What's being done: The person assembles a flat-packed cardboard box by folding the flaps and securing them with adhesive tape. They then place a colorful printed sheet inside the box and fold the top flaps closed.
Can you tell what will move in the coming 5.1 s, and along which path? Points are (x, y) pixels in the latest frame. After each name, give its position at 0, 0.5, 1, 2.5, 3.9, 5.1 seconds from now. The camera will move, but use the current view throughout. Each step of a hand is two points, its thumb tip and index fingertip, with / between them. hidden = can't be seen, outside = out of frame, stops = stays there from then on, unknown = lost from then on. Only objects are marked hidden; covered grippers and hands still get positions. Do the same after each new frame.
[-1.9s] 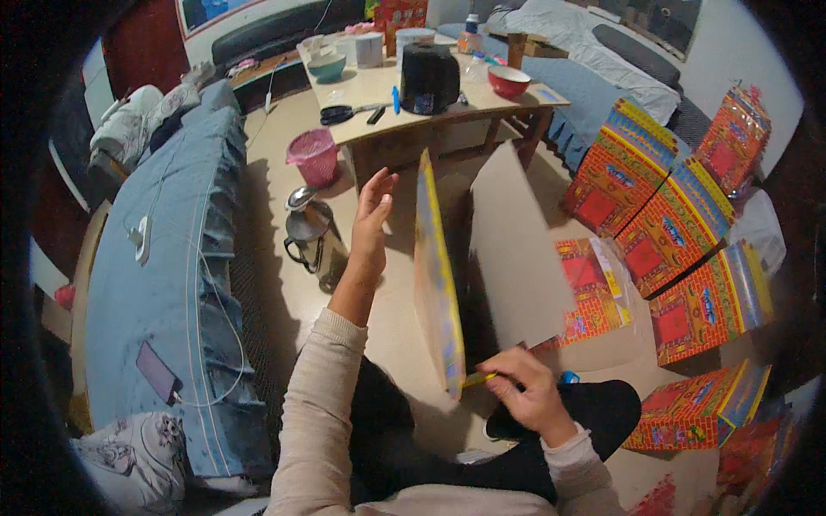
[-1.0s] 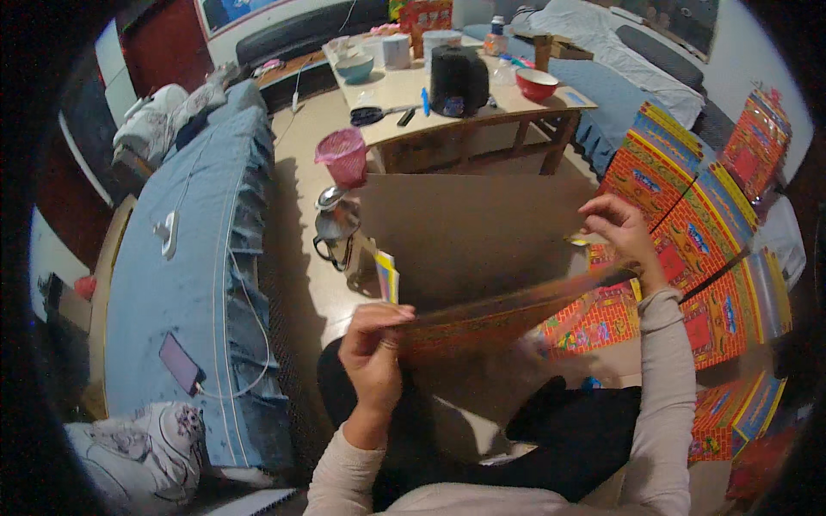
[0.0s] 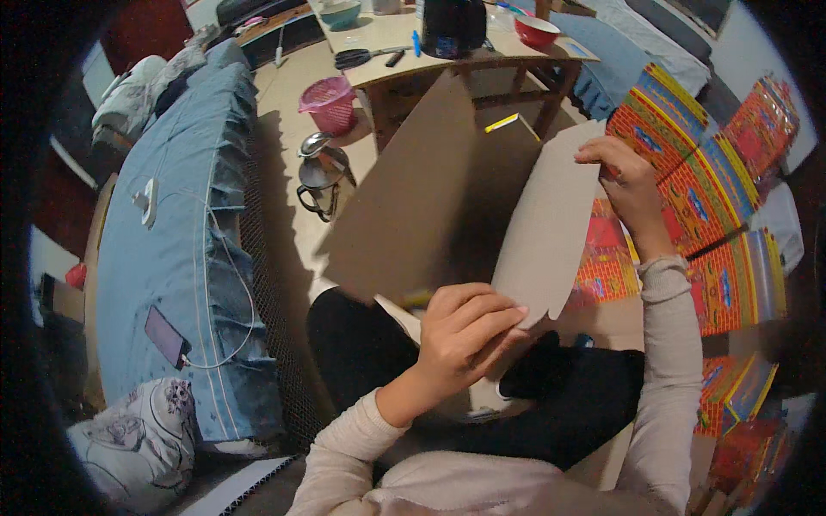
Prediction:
colorful printed cardboard box: (465, 219) (507, 230) (495, 229) (495, 230) (498, 226) (456, 233)
left hand: (511, 332)/(523, 309) (491, 314)/(507, 269) (479, 303)/(484, 269) (478, 318)/(497, 299) (456, 317)/(471, 310) (389, 286)/(398, 281)
right hand: (600, 169)/(586, 155) (611, 182)/(606, 162) (491, 341)/(506, 304) (497, 331)/(507, 306) (493, 341)/(493, 325) (533, 240)/(541, 233)

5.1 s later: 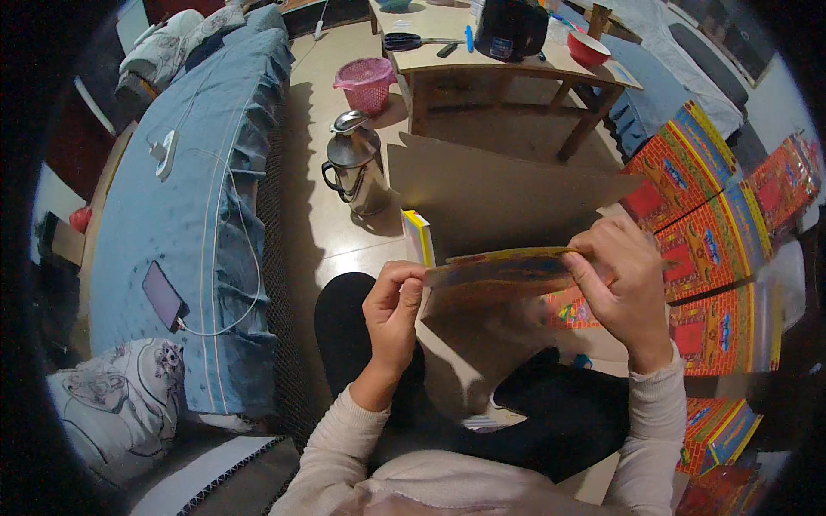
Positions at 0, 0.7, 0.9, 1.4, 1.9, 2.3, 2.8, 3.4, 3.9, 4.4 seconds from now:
colorful printed cardboard box: (497, 239) (482, 224) (477, 223) (468, 215) (483, 218) (519, 214) (514, 222) (493, 223) (527, 228) (542, 235)
left hand: (417, 281)/(425, 277) (427, 288)/(431, 283) (427, 281)/(426, 276) (437, 286)/(433, 265) (441, 293)/(436, 283) (427, 295)/(428, 290) (397, 267)/(397, 263) (463, 255)/(433, 206) (579, 290)/(585, 281) (583, 296)/(590, 289)
right hand: (572, 259)/(581, 253) (464, 292)/(459, 273) (461, 291)/(453, 273) (458, 283)/(449, 265) (453, 286)/(454, 271) (447, 288)/(446, 273) (637, 246)/(643, 227) (582, 277)/(583, 268) (575, 289)/(585, 276) (567, 308)/(584, 283)

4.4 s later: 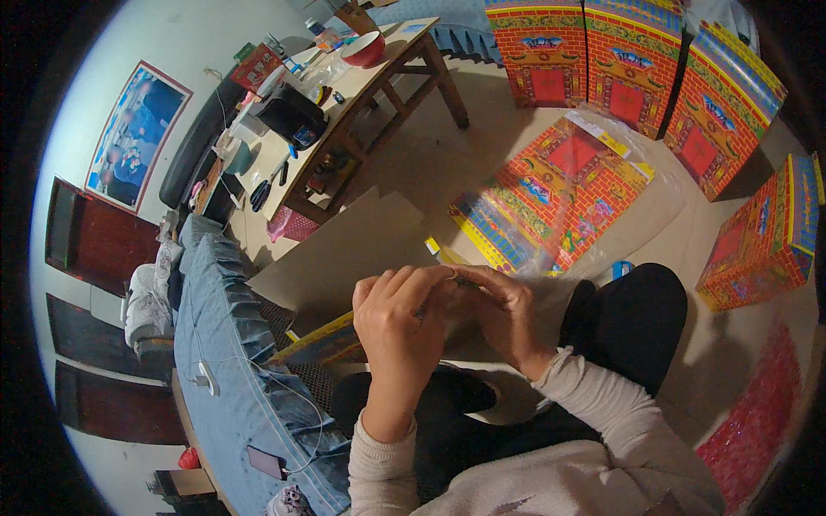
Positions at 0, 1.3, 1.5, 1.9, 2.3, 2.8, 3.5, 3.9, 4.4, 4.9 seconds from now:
colorful printed cardboard box: (361, 284) (368, 299) (366, 297) (363, 298) (368, 289) (352, 303) (353, 306) (364, 311) (375, 304) (376, 299)
left hand: (445, 286)/(440, 278) (302, 348)/(300, 337) (305, 351)/(301, 343) (323, 328)/(298, 310) (370, 301)/(346, 279) (364, 316)/(342, 285) (311, 335)/(313, 322) (374, 347)/(343, 311) (400, 369)/(365, 320) (387, 368)/(363, 326)
right hand: (460, 297)/(452, 267) (471, 264)/(477, 250) (468, 254)/(476, 237) (469, 250)/(474, 227) (478, 252)/(476, 236) (386, 280)/(359, 259) (375, 274)/(379, 266) (375, 284)/(368, 272) (434, 345)/(401, 292) (459, 334)/(425, 288)

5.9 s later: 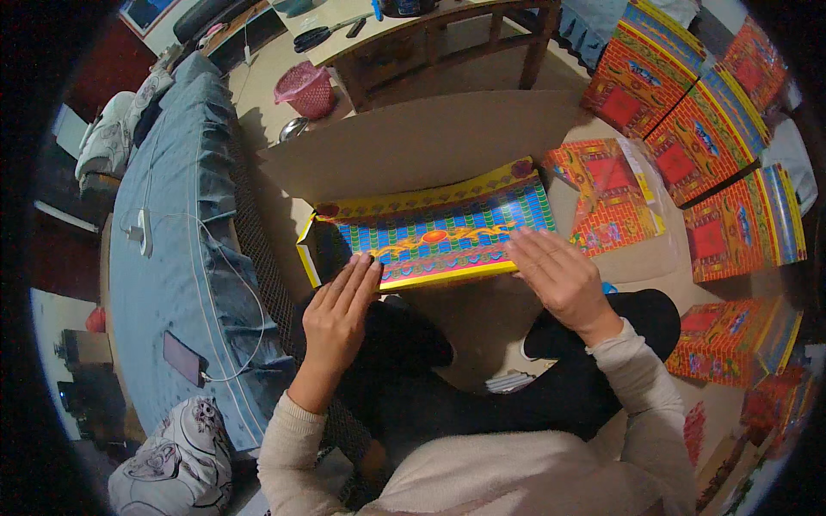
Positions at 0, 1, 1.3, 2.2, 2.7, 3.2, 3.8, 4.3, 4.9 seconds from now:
left hand: (370, 290)/(374, 262) (402, 287)/(406, 266) (381, 290)/(393, 266) (346, 290)/(358, 270) (346, 292)/(357, 273) (347, 296)/(355, 280) (353, 302)/(362, 286) (341, 272)/(325, 247) (422, 305)/(375, 272)
right hand: (528, 273)/(513, 243) (502, 278)/(496, 250) (528, 269)/(522, 246) (554, 257)/(543, 240) (555, 262)/(547, 247) (514, 178)/(518, 167) (515, 163)/(517, 152) (570, 289)/(573, 272) (494, 153)/(516, 135)

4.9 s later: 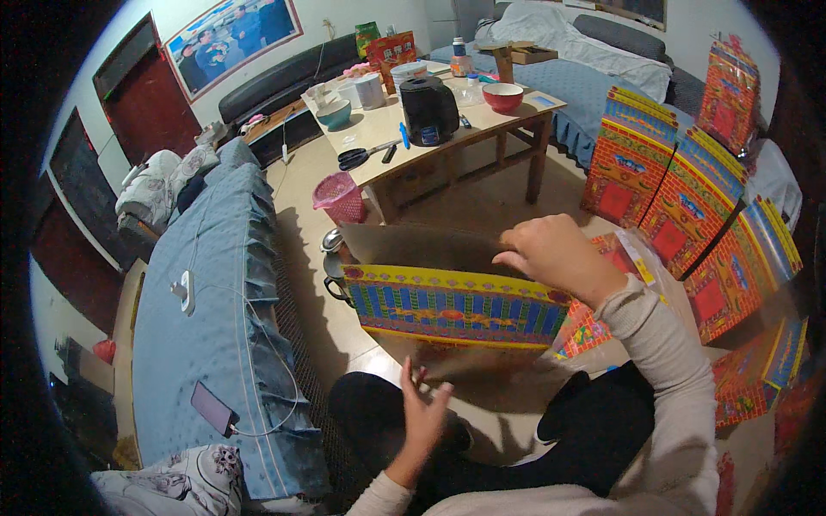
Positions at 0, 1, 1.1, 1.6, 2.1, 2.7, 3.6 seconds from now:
colorful printed cardboard box: (452, 303) (472, 285) (477, 282) (495, 301) (502, 298) (495, 298) (480, 296)
left hand: (446, 387)/(407, 359) (444, 368)/(432, 357) (436, 368)/(406, 349) (469, 356)/(465, 349) (464, 350)/(461, 346) (484, 356)/(473, 344) (389, 344)/(388, 345)
right hand: (498, 262)/(515, 247) (507, 267)/(529, 286) (499, 274)/(517, 300) (502, 304)/(518, 298) (493, 333)/(491, 324) (488, 341)/(486, 332) (574, 251)/(585, 209)

